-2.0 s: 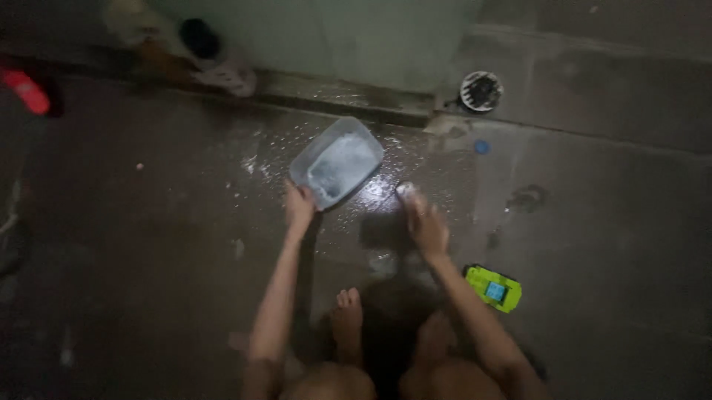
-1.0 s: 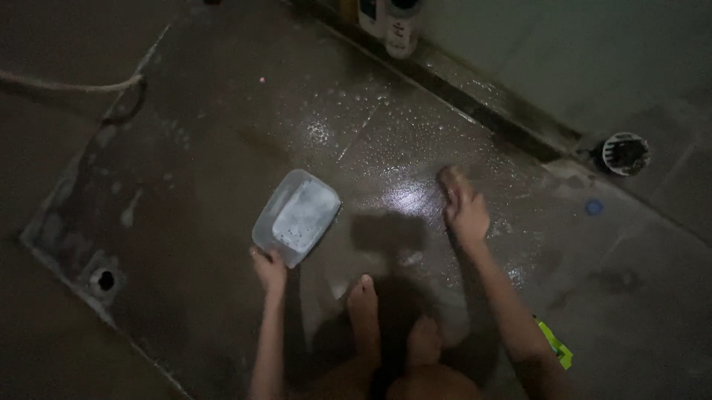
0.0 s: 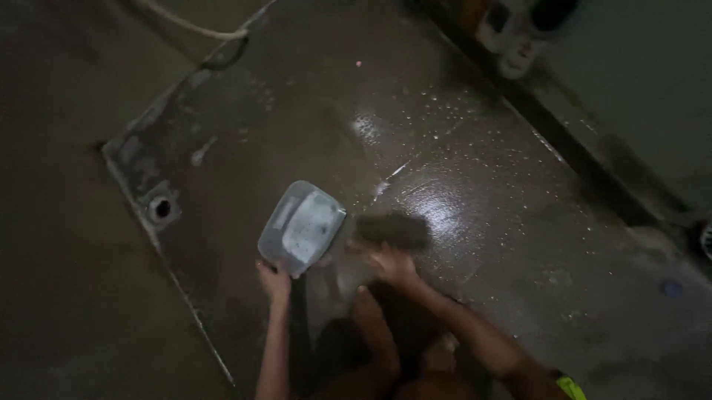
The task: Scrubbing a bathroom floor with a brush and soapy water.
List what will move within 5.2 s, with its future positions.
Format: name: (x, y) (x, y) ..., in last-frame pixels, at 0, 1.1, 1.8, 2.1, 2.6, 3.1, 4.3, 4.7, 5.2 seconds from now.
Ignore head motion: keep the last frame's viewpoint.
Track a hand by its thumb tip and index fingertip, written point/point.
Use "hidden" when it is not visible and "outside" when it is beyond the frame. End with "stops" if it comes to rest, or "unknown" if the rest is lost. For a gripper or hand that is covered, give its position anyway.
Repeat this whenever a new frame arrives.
clear plastic tub: (301, 228) (282, 250) (259, 273) (254, 281) (253, 296) (250, 262) (268, 293) (285, 330) (272, 337)
wooden scrub brush: (367, 251) (473, 121) (394, 108) (317, 221) (376, 73) (330, 205) (301, 204) (229, 170) (248, 169)
left hand: (279, 261)/(265, 257) (260, 287)/(246, 288) (254, 314)/(241, 317) (253, 320)/(243, 327) (254, 338)/(237, 351) (249, 298)/(238, 305) (272, 331)/(262, 345) (287, 367)/(273, 389) (296, 399)/outside
right hand: (387, 243)/(384, 230) (454, 145)/(466, 117) (390, 132)/(400, 98) (327, 227)/(315, 214) (374, 93)/(384, 69) (338, 210)/(332, 204) (301, 206)/(295, 193) (234, 172)/(224, 165) (258, 184)/(255, 172)

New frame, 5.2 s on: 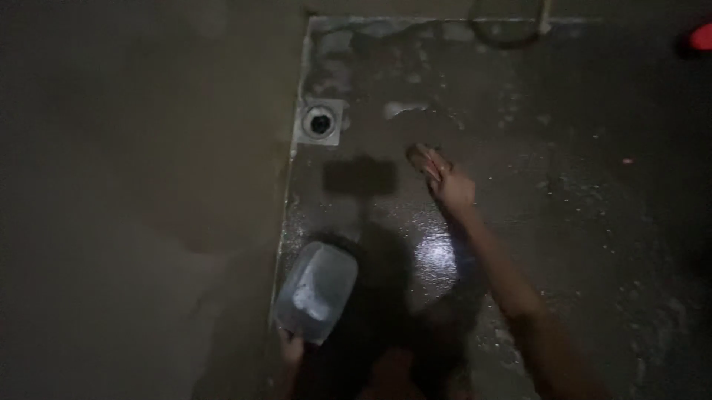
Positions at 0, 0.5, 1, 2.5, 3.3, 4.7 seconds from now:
clear plastic tub: (316, 291) (327, 273) (316, 242) (277, 257) (382, 240) (528, 324)
wooden scrub brush: (428, 164) (447, 226) (414, 284) (429, 274) (545, 299) outside
left hand: (299, 357)/(278, 349) (306, 344)/(289, 334) (302, 282)/(289, 274) (278, 304)/(253, 292) (375, 281)/(362, 264) (534, 366)/(536, 336)
right hand: (424, 183)/(430, 170) (449, 235)/(451, 227) (419, 285)/(420, 274) (441, 287)/(439, 274) (551, 326)/(584, 319) outside

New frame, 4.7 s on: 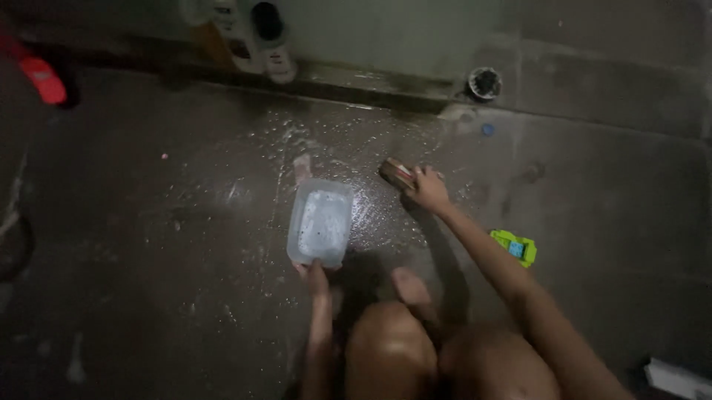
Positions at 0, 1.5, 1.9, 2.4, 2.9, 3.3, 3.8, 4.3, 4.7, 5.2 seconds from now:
clear plastic tub: (320, 223) (302, 207) stops
wooden scrub brush: (402, 177) (364, 188) stops
green toy truck: (514, 248) (497, 225) (484, 203) (501, 167) (510, 106) (512, 88) (514, 78) stops
small blue bottle cap: (487, 130) (487, 130) (487, 130) (487, 130) (485, 123) (484, 117) (482, 109) (478, 116) (486, 73) (489, 67)
left hand: (316, 259)/(297, 251) (450, 244)/(447, 227) (484, 230)/(463, 191) (498, 181)/(482, 151) (509, 114)/(496, 100) (507, 98)/(494, 85) (480, 111)/(480, 100) (456, 121)/(456, 111) (467, 101)/(469, 88) (467, 109)/(466, 98)
right hand: (406, 193)/(411, 168) (486, 236)/(507, 211) (483, 198)/(506, 185) (514, 184)/(525, 162) (509, 122)/(521, 108) (510, 100)/(522, 90) (486, 117)/(496, 101) (478, 121)/(477, 113) (489, 78)/(490, 72) (505, 120)/(508, 109)

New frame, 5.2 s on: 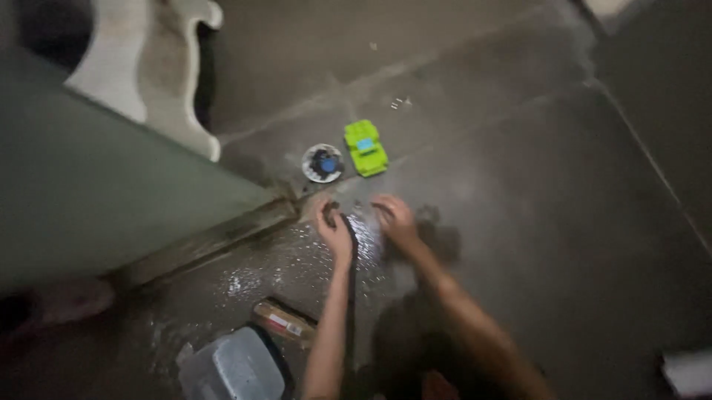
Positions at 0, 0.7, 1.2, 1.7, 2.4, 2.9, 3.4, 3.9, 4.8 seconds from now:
dark round lid: hidden (544, 369) (548, 366) (527, 316) (346, 174) (335, 163) (326, 165) stops
left hand: (338, 212)/(330, 201) (502, 349)/(512, 331) (501, 369)/(528, 327) (490, 329)/(486, 273) (361, 184)/(311, 166) (356, 171)/(304, 159) (352, 173)/(305, 164) (367, 212)/(337, 202) (323, 157)/(317, 154)
right hand: (381, 211)/(376, 201) (522, 365)/(532, 349) (518, 360)/(533, 344) (497, 308)/(503, 292) (400, 253)/(399, 241) (423, 271)/(421, 259) unknown

